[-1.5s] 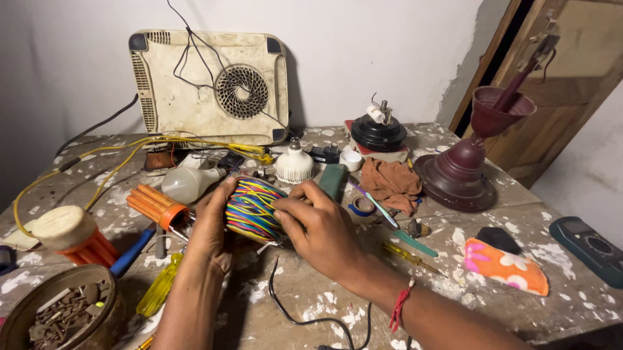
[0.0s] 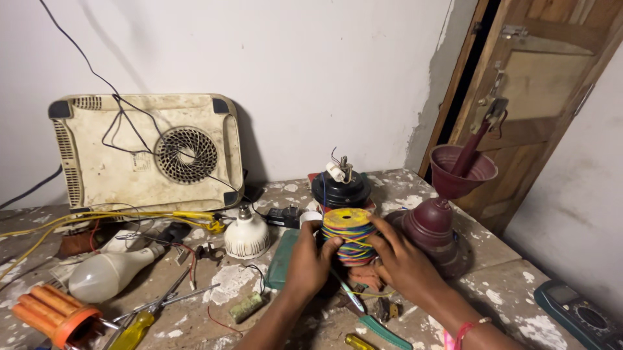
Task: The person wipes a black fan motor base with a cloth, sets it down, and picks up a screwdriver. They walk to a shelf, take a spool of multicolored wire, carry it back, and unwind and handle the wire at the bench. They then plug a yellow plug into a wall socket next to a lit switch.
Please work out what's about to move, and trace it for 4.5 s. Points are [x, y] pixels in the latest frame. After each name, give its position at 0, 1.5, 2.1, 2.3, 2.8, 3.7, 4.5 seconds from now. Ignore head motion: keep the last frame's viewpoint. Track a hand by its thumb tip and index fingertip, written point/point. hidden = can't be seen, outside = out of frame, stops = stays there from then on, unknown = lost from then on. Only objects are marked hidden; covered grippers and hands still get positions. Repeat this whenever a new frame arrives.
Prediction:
yellow plug with yellow cord: [213, 226] [213, 226] [213, 226] [213, 226] [213, 226] [213, 226] [192, 200]
left hand: [340, 236]/[323, 223] [271, 218]/[255, 205] [214, 256]/[199, 231] [156, 306]/[137, 282] [100, 340]/[77, 323] [68, 275]/[43, 266] [96, 211]/[65, 211]
right hand: [377, 264]/[370, 236] [326, 229]/[332, 212] [264, 255]/[267, 234] [230, 283]/[229, 266] [175, 303]/[169, 283] [167, 226]/[159, 213] [120, 206]/[103, 197]

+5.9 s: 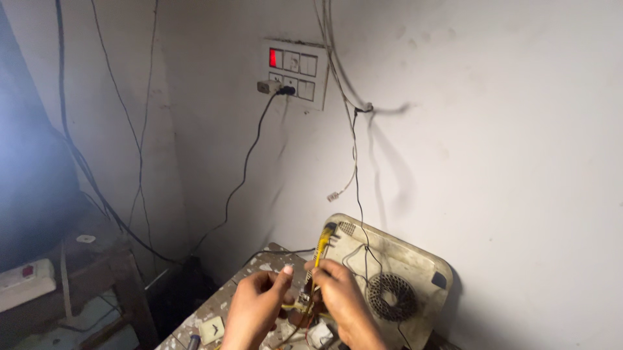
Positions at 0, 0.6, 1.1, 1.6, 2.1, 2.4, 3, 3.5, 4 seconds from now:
yellow plug with yellow cord: [328, 232] [268, 165] [243, 149] [258, 130] [251, 104] [242, 106] [271, 99] [282, 97] [280, 98]
left hand: [289, 269]/[287, 293] [270, 181]/[271, 186] [251, 160]/[251, 169] [263, 143]/[265, 150] [256, 116]/[257, 123] [240, 116]/[245, 131] [247, 112]/[250, 124] [271, 85]/[261, 81] [275, 90]/[265, 94]
right hand: [315, 272]/[305, 270] [276, 209]/[269, 205] [263, 188]/[261, 184] [267, 161]/[265, 161] [260, 134]/[259, 135] [253, 135]/[252, 135] [271, 129]/[271, 127] [281, 126]/[281, 124] [280, 126]/[279, 125]

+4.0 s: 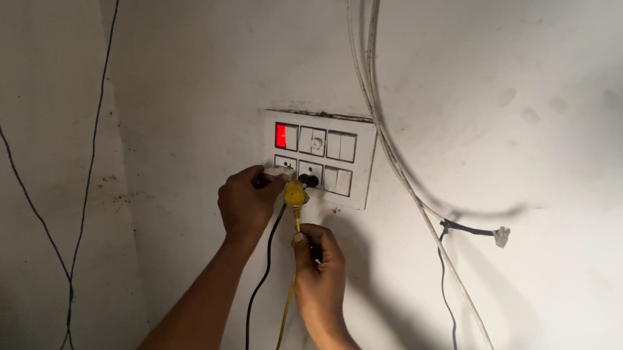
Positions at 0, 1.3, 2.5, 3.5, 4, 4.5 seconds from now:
yellow plug with yellow cord: [295, 193] [292, 220] outside outside outside [290, 325]
white USB charger adapter: [278, 175] [238, 219] outside outside hidden hidden
left hand: [284, 179]/[269, 184] [240, 220]/[213, 203] outside outside outside outside/[272, 335]
right hand: [298, 236]/[295, 232] [297, 266]/[297, 260] outside outside outside outside

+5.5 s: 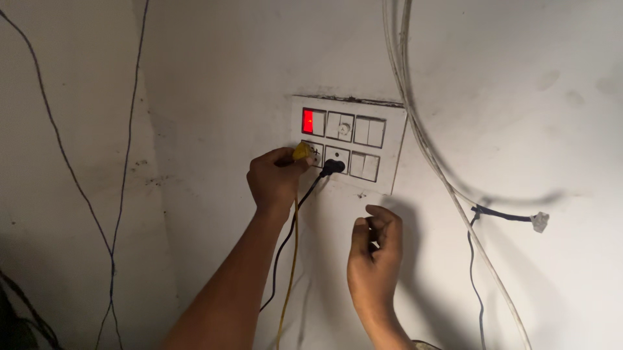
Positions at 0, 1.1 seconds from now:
right hand: [360, 222]/[367, 211] [338, 234]/[344, 218]

